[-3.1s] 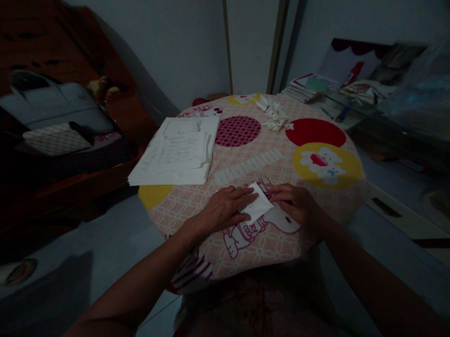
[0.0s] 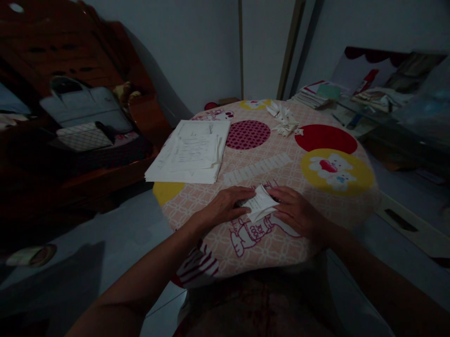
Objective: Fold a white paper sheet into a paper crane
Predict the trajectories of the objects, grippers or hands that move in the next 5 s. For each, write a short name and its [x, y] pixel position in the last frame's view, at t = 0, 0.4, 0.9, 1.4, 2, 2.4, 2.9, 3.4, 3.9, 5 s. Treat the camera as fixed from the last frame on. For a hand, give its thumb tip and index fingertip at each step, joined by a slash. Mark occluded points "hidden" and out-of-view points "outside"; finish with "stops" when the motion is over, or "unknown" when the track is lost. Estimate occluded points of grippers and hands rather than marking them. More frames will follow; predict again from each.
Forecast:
folded white paper: [262, 203] [261, 203] [261, 204] [261, 205] [257, 202] [256, 201] [255, 196] [249, 198] [247, 197] [258, 195]
left hand: [251, 213]/[257, 194] [251, 211]/[258, 194] [251, 211]/[257, 194] [252, 211]/[257, 194] [244, 206]/[250, 203] [247, 209]/[250, 208] [246, 198]/[242, 198] [235, 192]/[240, 189] [240, 193]/[246, 182] [256, 201]/[257, 189]
right hand: [276, 214]/[269, 211] [277, 222]/[271, 211] [273, 224]/[272, 213] [268, 226]/[269, 212] [257, 227]/[252, 220] [260, 224]/[251, 216] [256, 225]/[247, 213] [256, 219]/[249, 214] [253, 217]/[246, 211] [255, 222]/[250, 213]

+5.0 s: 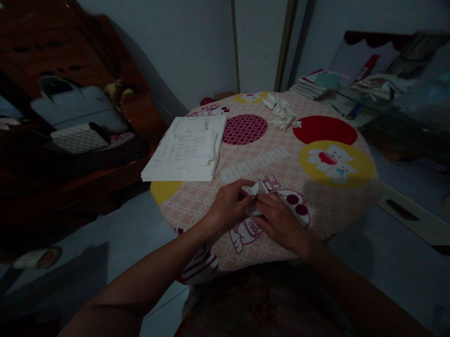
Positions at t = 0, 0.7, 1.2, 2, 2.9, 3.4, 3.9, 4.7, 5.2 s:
left hand: [254, 197]/[255, 184] [254, 210]/[257, 204] [248, 207]/[254, 202] [245, 203]/[246, 205] [243, 207]/[245, 203] [242, 206]/[241, 203] [242, 202]/[242, 198] [240, 197]/[240, 198] [245, 198]/[242, 199]
right hand: [254, 218]/[248, 209] [260, 191]/[252, 187] [269, 190]/[261, 193] [265, 189]/[267, 193] [267, 193]/[264, 195] [265, 195]/[265, 197] [258, 191]/[261, 192] [260, 198]/[259, 184] [260, 214]/[256, 212]

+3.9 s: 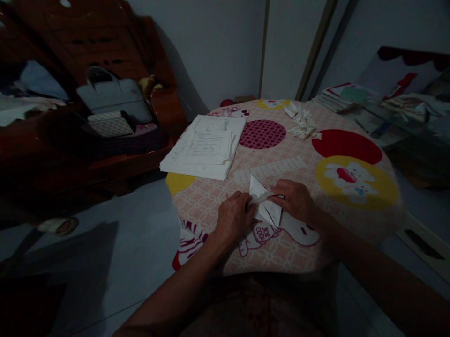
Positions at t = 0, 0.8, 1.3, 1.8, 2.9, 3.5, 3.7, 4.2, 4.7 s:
left hand: [252, 206]/[252, 201] [250, 201]/[250, 201] [255, 202]/[252, 202] [260, 190]/[251, 190] [271, 189]/[256, 200] [270, 208]/[264, 215] [267, 197]/[258, 208] [262, 185]/[252, 192] [261, 184]/[252, 192]
right hand: [269, 197]/[272, 199] [270, 204]/[271, 190] [270, 221]/[265, 218] [266, 219]/[266, 227] [266, 222]/[260, 223] [266, 223]/[261, 227] [266, 223]/[262, 229] stops

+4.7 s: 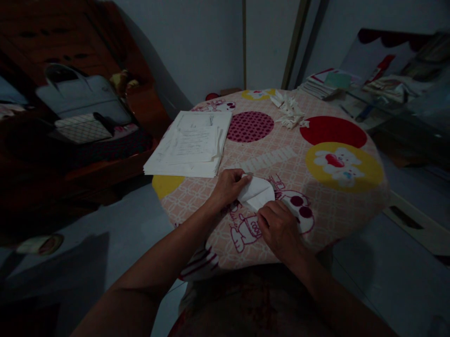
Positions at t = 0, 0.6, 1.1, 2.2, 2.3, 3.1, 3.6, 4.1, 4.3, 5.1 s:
folded white paper: [257, 193] [259, 193] [258, 194] [265, 193] [264, 193] [269, 188] [267, 184] [260, 194] [264, 194] [256, 202]
left hand: [252, 178]/[244, 187] [252, 173]/[259, 178] [248, 189]/[256, 179] [241, 168]/[247, 170] [243, 171]/[247, 170] [250, 174]/[251, 174] [248, 168]/[245, 175] [249, 180]/[244, 185] [247, 177]/[243, 183] [238, 189]/[248, 181]
right hand: [259, 214]/[259, 222] [260, 211]/[259, 218] [259, 215]/[257, 216] [269, 201]/[266, 201] [271, 200]/[271, 203] [277, 191]/[276, 197] [279, 188]/[280, 195] [271, 206]/[265, 203] [273, 204]/[269, 204] [257, 225]/[251, 214]

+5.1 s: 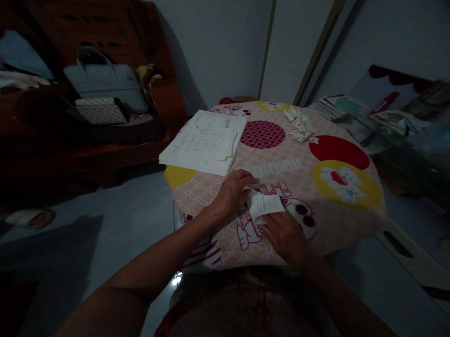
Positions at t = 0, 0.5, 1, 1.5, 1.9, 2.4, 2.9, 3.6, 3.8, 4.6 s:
left hand: [248, 190]/[258, 184] [274, 219]/[264, 206] [260, 209]/[259, 210] [257, 210]/[258, 210] [257, 207]/[258, 208] [260, 206]/[259, 208] [255, 196]/[253, 194] [256, 194]/[255, 193] [255, 196]/[258, 192] [257, 193]/[263, 189]
right hand: [262, 226]/[257, 215] [278, 209]/[273, 213] [274, 212]/[270, 220] [277, 205]/[274, 189] [272, 199]/[266, 192] [272, 199]/[264, 196] [275, 198]/[269, 189] [268, 218]/[270, 225] [267, 216]/[268, 223] [253, 215]/[257, 223]

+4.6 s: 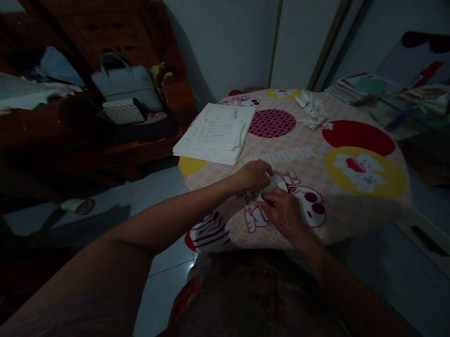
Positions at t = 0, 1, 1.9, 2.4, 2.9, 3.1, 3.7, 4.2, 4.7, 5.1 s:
left hand: [263, 180]/[270, 177] [268, 176]/[277, 171] [265, 190]/[275, 174] [266, 194]/[273, 180] [258, 198]/[267, 183] [258, 197]/[266, 185] [260, 195]/[265, 187] [258, 194]/[271, 181] [260, 193]/[269, 184] [259, 193]/[268, 178]
right hand: [260, 202]/[264, 209] [263, 200]/[267, 208] [262, 200]/[264, 202] [266, 204]/[270, 209] [265, 198]/[267, 204] [267, 205]/[264, 193] [274, 202]/[270, 195] [265, 198]/[270, 194] [276, 207]/[273, 196] [279, 205]/[272, 198]

